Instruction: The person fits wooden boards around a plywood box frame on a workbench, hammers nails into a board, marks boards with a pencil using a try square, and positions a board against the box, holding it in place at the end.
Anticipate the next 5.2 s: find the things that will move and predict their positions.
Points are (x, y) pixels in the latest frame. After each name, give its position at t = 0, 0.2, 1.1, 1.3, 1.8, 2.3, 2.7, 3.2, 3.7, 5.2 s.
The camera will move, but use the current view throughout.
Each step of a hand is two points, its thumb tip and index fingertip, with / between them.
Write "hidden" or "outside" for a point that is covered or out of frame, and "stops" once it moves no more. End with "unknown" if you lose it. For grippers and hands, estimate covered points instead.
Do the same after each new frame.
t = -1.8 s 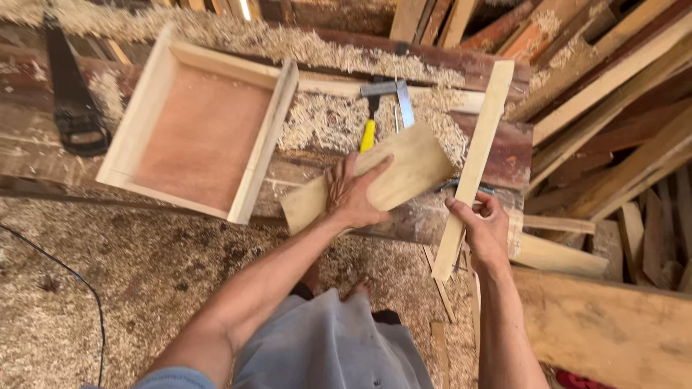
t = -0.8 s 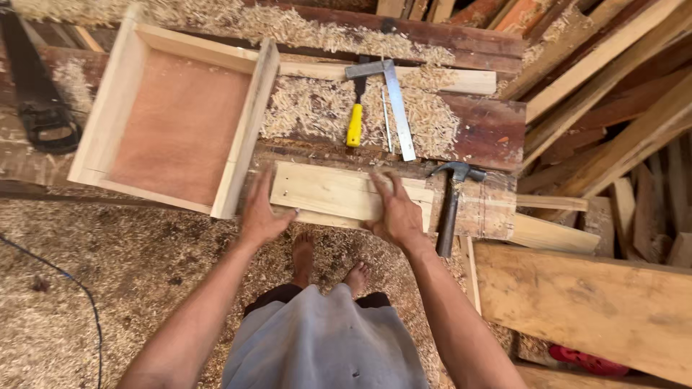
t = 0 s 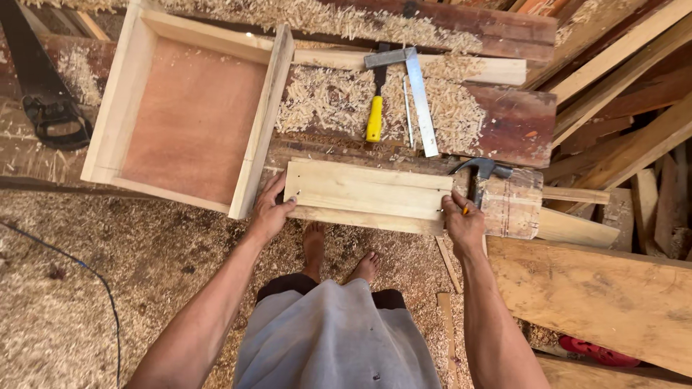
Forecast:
split wooden board with nails: (368, 191) (368, 190) (371, 194) (370, 193) (366, 191) (363, 189) (363, 191) (366, 196) (365, 203) (382, 204)
orange pencil: (466, 209) (467, 208) (470, 215) (468, 215) (464, 212) (461, 210) (467, 211) (470, 214) (472, 226) (484, 227)
left hand: (296, 201)/(289, 170) (299, 209)/(288, 172) (297, 201)/(290, 173) (306, 198)/(294, 161) (384, 229)/(392, 163) (385, 226)/(389, 166) (386, 228)/(389, 170) (387, 231)/(390, 172) (401, 235)/(399, 177) (374, 224)/(375, 172)
right hand: (445, 200)/(451, 194) (445, 200)/(451, 193) (450, 206)/(454, 199) (448, 204)/(454, 196) (444, 199)/(448, 194) (441, 199)/(443, 192) (444, 204)/(443, 198) (449, 208)/(447, 202) (450, 217)/(450, 211) (461, 217)/(464, 216)

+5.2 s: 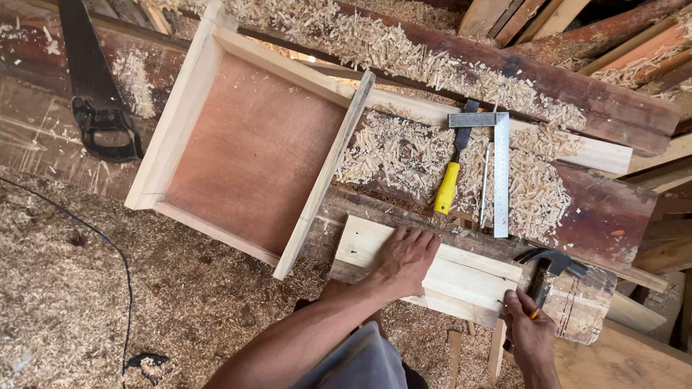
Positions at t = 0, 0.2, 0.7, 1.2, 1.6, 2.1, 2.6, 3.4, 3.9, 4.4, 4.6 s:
orange pencil: (534, 313) (535, 313) (535, 310) (531, 297) (523, 279) (526, 279) (526, 281) (426, 266) (362, 256) (429, 279) (472, 286)
left hand: (418, 291)/(431, 235) (418, 292)/(430, 234) (420, 294)/(432, 236) (357, 232)/(342, 202) (339, 220)/(338, 205) (338, 247)/(353, 193) (342, 251)/(357, 201) (343, 246)/(357, 195) (345, 249)/(359, 202) (355, 263)/(370, 199) (380, 272)/(407, 211)
right hand: (511, 296)/(511, 291) (511, 296)/(512, 292) (512, 293)/(510, 289) (507, 283)/(509, 277) (502, 267)/(496, 263) (505, 269)/(502, 265) (505, 268)/(500, 266) (512, 274)/(511, 250) (366, 267)/(368, 264) (423, 286)/(423, 275) (452, 288)/(461, 283)

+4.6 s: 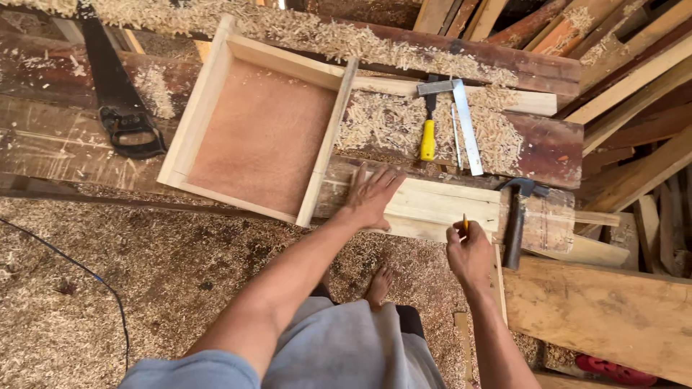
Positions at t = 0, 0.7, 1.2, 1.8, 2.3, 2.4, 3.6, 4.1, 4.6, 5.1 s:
wide plain wooden board: (422, 227) (422, 227) (410, 213) (411, 215) (419, 180) (411, 182) (398, 175) stops
split wooden board with nails: (426, 201) (536, 151) (537, 135) stops
metal try square: (465, 117) (465, 117) (465, 117) (445, 110) (542, 52) (545, 52) (403, 243) (400, 248) stops
orange pencil: (465, 224) hidden hidden (452, 141) (524, 114) (525, 115) (458, 211) (470, 214) (480, 221) (458, 228)
left hand: (387, 226)/(400, 167) (433, 234)/(443, 170) (413, 252)/(442, 198) (396, 240)/(438, 196) (442, 212)/(416, 164) (438, 185)/(390, 151) (392, 247)/(386, 228) (402, 247)/(388, 237) stops
right hand: (449, 229)/(456, 226) (502, 175)/(543, 136) (493, 148)/(526, 123) (445, 142)/(447, 140) (513, 111)/(516, 120) (512, 114)/(514, 121) (449, 213)/(453, 209) (474, 220)/(471, 209) (458, 212)/(450, 213) (444, 226)/(446, 229)

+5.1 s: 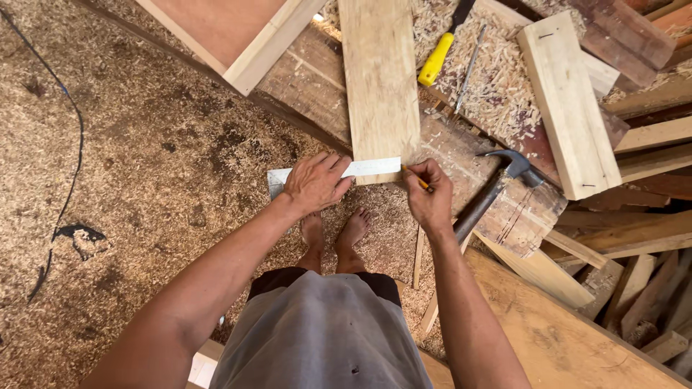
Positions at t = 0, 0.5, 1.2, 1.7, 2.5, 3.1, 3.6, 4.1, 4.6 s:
wide plain wooden board: (381, 86) (381, 89) (387, 142) stops
split wooden board with nails: (570, 106) (570, 106) (570, 106) (570, 106) (570, 106) (570, 106) (570, 106) (570, 113) (548, 96)
metal try square: (341, 171) (305, 127) (300, 86) (304, 90) (309, 90) (310, 89) (312, 104) (402, 126) (374, 121)
orange pencil: (422, 183) (434, 165) (451, 141) (423, 107) (380, 55) (379, 60) (497, 125) (603, 133) hidden
left hand: (349, 179)/(343, 161) (314, 131)/(306, 123) (316, 90)/(307, 78) (321, 90)/(312, 80) (322, 92)/(313, 79) (320, 91)/(315, 80) (318, 107)/(313, 97) (405, 137)/(400, 122) (379, 132)/(365, 120)
right hand: (407, 173)/(408, 178) (369, 140)/(423, 112) (425, 148)/(449, 124) (471, 76)/(456, 77) (379, 60)/(375, 65) (381, 63)/(377, 66) (510, 124)/(487, 119) (526, 143)/(589, 122) (557, 91)/(534, 85)

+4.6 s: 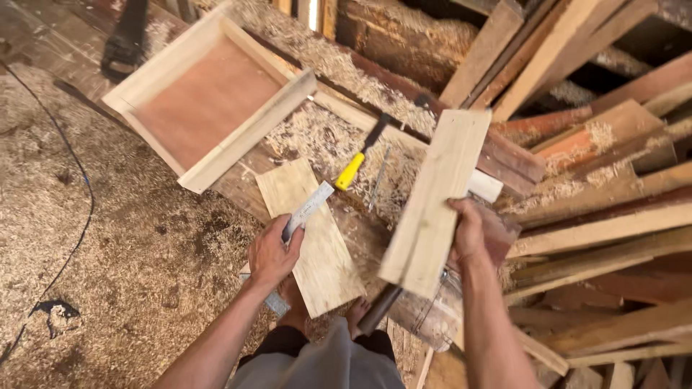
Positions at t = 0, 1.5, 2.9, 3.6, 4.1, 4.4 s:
split wooden board with nails: (436, 203) (407, 234) (449, 224) stops
metal try square: (296, 219) (258, 234) (305, 205) (308, 200) stops
orange pencil: hidden hidden (340, 225) (331, 196) stops
left hand: (300, 229)/(292, 218) (260, 239)/(256, 235) (287, 192)/(278, 170) (293, 175)/(282, 158) (297, 176)/(280, 159) (298, 179)/(280, 158)
right hand: (444, 200)/(436, 194) (414, 204)/(425, 198) (319, 240)/(328, 229) (331, 206)/(337, 187) (326, 201)/(327, 188) (328, 201)/(329, 191)

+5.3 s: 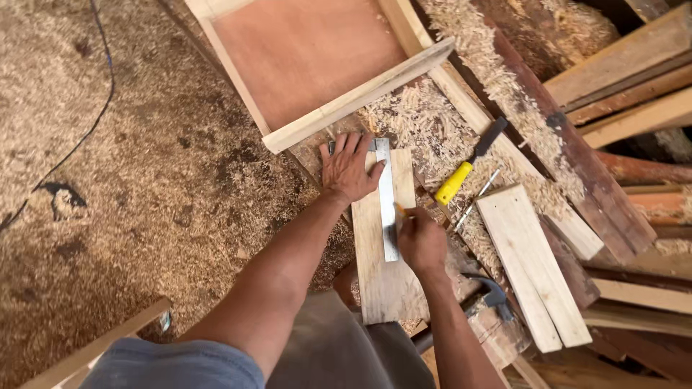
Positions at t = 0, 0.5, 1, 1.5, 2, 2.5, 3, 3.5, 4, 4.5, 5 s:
metal try square: (386, 191) (401, 238) (383, 289) (388, 265) (389, 262) (387, 263) (388, 264) (389, 264) stops
orange pencil: (402, 211) (410, 266) (395, 346) (394, 323) (395, 322) (394, 325) (396, 326) (394, 324) (414, 306) hidden hidden
left hand: (381, 165)/(367, 136) (387, 239)/(385, 229) (358, 339)/(389, 297) (353, 322)/(397, 282) (351, 324)/(399, 285) (352, 324)/(399, 284) (355, 326)/(400, 285) (361, 330)/(399, 284) (363, 329)/(397, 281) (368, 335)/(401, 284) (366, 329)/(397, 280)
right hand: (410, 217)/(413, 216) (398, 256)/(408, 243) (389, 328)/(393, 322) (393, 309)/(395, 305) (392, 308)/(395, 304) (391, 309)/(394, 305) (391, 309)/(394, 304) (397, 316)/(406, 314) (418, 315)/(419, 305) (413, 305)/(411, 301) (411, 304)/(408, 300)

